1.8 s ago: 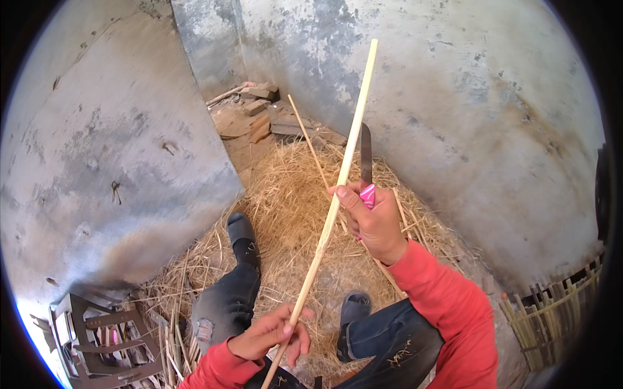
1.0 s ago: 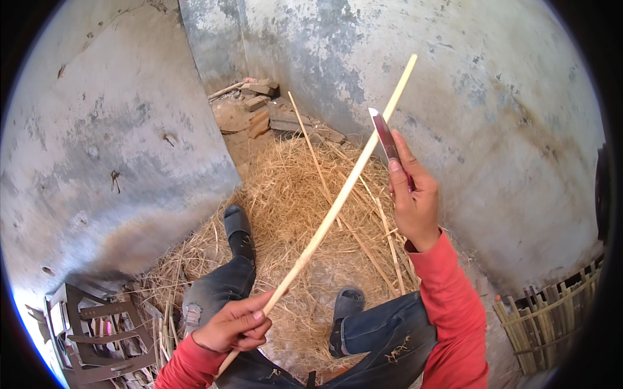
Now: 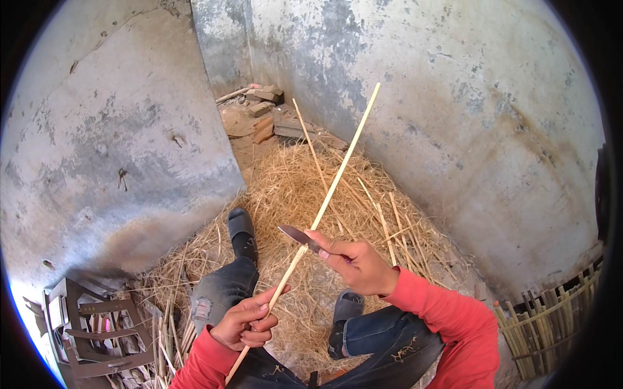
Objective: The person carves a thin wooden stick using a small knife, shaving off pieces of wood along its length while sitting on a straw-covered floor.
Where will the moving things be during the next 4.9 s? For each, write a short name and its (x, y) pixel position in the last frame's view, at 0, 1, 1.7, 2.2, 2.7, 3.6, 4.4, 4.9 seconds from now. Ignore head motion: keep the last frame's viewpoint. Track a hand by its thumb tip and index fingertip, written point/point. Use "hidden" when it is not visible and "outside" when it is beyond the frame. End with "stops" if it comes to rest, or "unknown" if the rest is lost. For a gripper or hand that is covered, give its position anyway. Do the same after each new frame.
long pale wooden stick: (311, 231) (297, 231) (275, 233) (330, 237) (303, 241) (269, 246) (319, 240) (311, 243)
small knife with pink handle: (317, 247) (411, 212) (303, 282) (364, 170) (310, 243) (312, 274) (332, 206) (321, 220)
left hand: (266, 307)/(285, 288) (268, 301)/(282, 280) (259, 286)/(266, 265) (282, 316)/(303, 299) (267, 312)/(288, 294) (270, 302)/(277, 280) (281, 318)/(294, 296) (266, 314)/(290, 301)
right hand: (326, 256)/(312, 233) (375, 221)/(387, 186) (298, 287)/(300, 280) (371, 173)/(371, 191) (316, 243)/(328, 258) (306, 280)/(312, 280) (338, 207)/(342, 221) (323, 223)/(334, 241)

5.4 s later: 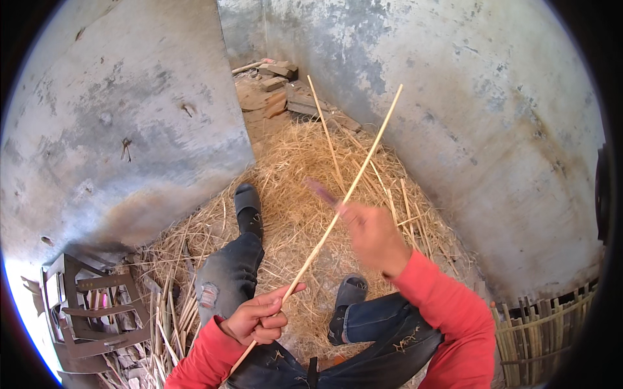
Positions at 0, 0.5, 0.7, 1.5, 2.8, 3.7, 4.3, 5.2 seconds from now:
long pale wooden stick: (327, 232) (340, 227) (330, 231) (323, 224) (336, 233) (315, 232) (308, 231) (302, 232)
small knife with pink handle: (337, 205) (359, 217) (345, 231) (372, 198) (361, 188) (311, 238) (329, 231) (326, 242)
left hand: (276, 299)/(300, 287) (286, 300)/(305, 286) (291, 300)/(303, 280) (274, 296)/(299, 283) (286, 302)/(304, 287) (284, 293)/(299, 273) (283, 284)/(295, 263) (291, 283)/(291, 260)
right hand: (343, 208)/(349, 227) (341, 221)/(347, 243) (329, 243)/(340, 251) (354, 201)/(349, 203) (362, 190)/(362, 206) (314, 240)/(329, 248) (316, 233)/(313, 240) (306, 257)/(316, 259)

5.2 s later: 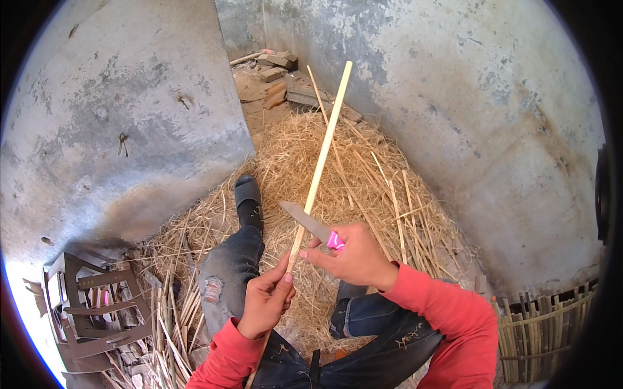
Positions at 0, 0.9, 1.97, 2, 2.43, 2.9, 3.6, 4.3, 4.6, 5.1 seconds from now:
long pale wooden stick: (303, 226) (305, 226) (324, 230) (319, 232) (304, 238) (303, 223) (286, 225) (283, 224) (292, 227) (307, 228)
small knife with pink handle: (328, 236) (322, 241) (359, 162) (347, 175) (293, 251) (320, 235) (321, 243) (330, 238) (329, 238) (311, 245)
left hand: (292, 278)/(292, 254) (295, 280)/(293, 254) (289, 290)/(306, 276) (289, 290)/(305, 274) (285, 282)/(299, 266) (286, 280)/(290, 257) (280, 277)/(281, 254) (271, 276)/(276, 254) (275, 279)/(285, 258) (288, 284)/(295, 261)
right hand: (307, 252)/(317, 254) (307, 255)/(310, 255) (362, 169)/(367, 185) (354, 178)/(360, 193) (299, 250)/(314, 260) (305, 238)/(310, 252) (298, 264)/(307, 256) (311, 260)/(324, 261) (309, 259)/(315, 256) (306, 255)/(310, 250)

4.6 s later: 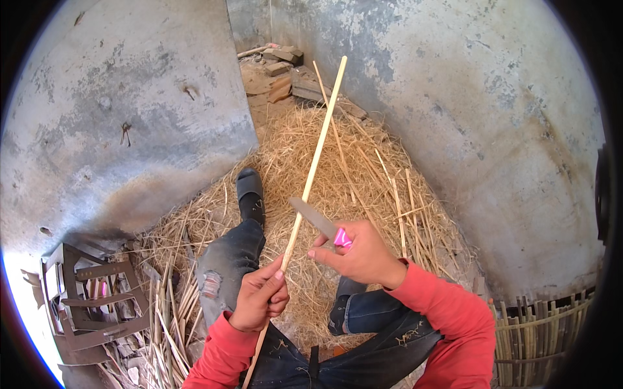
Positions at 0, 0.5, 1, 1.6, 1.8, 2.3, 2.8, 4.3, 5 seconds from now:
long pale wooden stick: (298, 222) (312, 223) (334, 233) (310, 230) (316, 226) (323, 224) (308, 220) (320, 228) (298, 225)
small knife with pink handle: (335, 233) (317, 241) (400, 136) (291, 254) (329, 184) (366, 138) (302, 238) (361, 127) (319, 196)
left hand: (279, 274)/(289, 253) (291, 279)/(299, 257) (285, 296)/(306, 285) (282, 284)/(299, 266) (282, 291)/(297, 271) (284, 297)/(292, 274) (284, 286)/(288, 264) (287, 307)/(290, 283) (280, 293)/(283, 270)
right hand: (314, 254)/(320, 251) (312, 250)/(315, 245) (404, 137)/(403, 161) (297, 255)/(315, 265) (332, 188)/(343, 204) (369, 134)/(380, 158) (307, 239)/(329, 251) (368, 128)/(373, 151) (324, 200)/(341, 219)

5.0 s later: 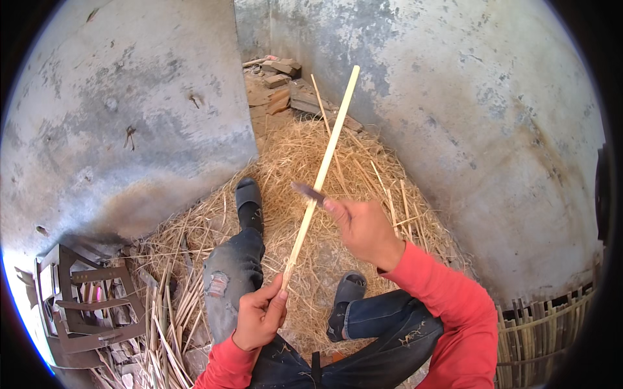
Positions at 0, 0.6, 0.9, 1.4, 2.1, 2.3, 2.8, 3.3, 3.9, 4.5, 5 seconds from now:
long pale wooden stick: (304, 229) (311, 220) (312, 223) (302, 219) (299, 221) (330, 230) (317, 244) (314, 232) (325, 240) (310, 241) (310, 216)
small knife with pink handle: (324, 200) (329, 237) (314, 250) (349, 218) (345, 225) (394, 163) (368, 164) (299, 248) (397, 147) (298, 263) (318, 253)
left hand: (286, 293)/(288, 272) (293, 284)/(289, 264) (293, 285)/(292, 266) (285, 282)/(284, 260) (283, 285)/(280, 267) (281, 317)/(293, 301) (257, 335)/(269, 317) (284, 299)/(296, 284) (275, 320)/(296, 312) (289, 288)/(305, 279) (295, 288)/(292, 265)
right hand: (330, 204)/(344, 223) (310, 239)/(319, 250) (304, 258)/(306, 253) (326, 241)/(330, 233) (326, 257)/(334, 253) (389, 171)/(391, 178) (381, 172)/(377, 147) (318, 258)/(301, 234) (399, 151)/(394, 130) (310, 269)/(291, 246) (307, 264)/(298, 225)

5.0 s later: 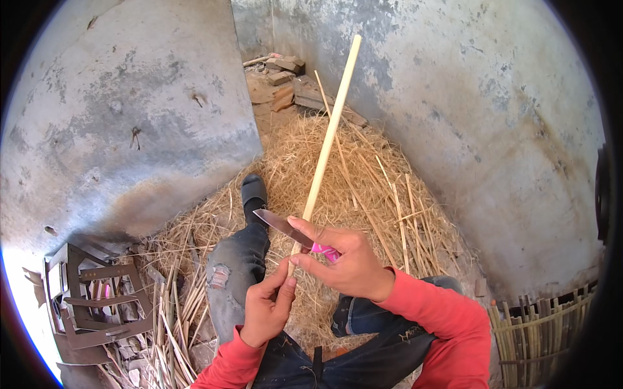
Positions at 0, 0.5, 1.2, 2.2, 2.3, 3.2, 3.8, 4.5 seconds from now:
long pale wooden stick: (309, 210) (314, 212) (318, 246) (306, 231) (322, 234) (299, 241) (285, 240) (281, 255)
small knife with pink handle: (313, 245) (344, 213) (409, 137) (341, 200) (348, 188) (319, 228) (309, 250) (419, 133)
left hand: (294, 281)/(292, 258) (284, 290)/(290, 266) (239, 343)/(248, 327) (268, 314)/(285, 303) (277, 320)/(292, 307) (288, 272)/(301, 247) (273, 276)/(285, 251) (258, 321)/(273, 296)
right hand: (303, 256)/(294, 218) (334, 223)/(330, 191) (408, 136)/(407, 115) (319, 213)/(328, 172) (329, 198)/(339, 159) (326, 233)/(322, 218) (298, 258)/(325, 256) (415, 132)/(420, 156)

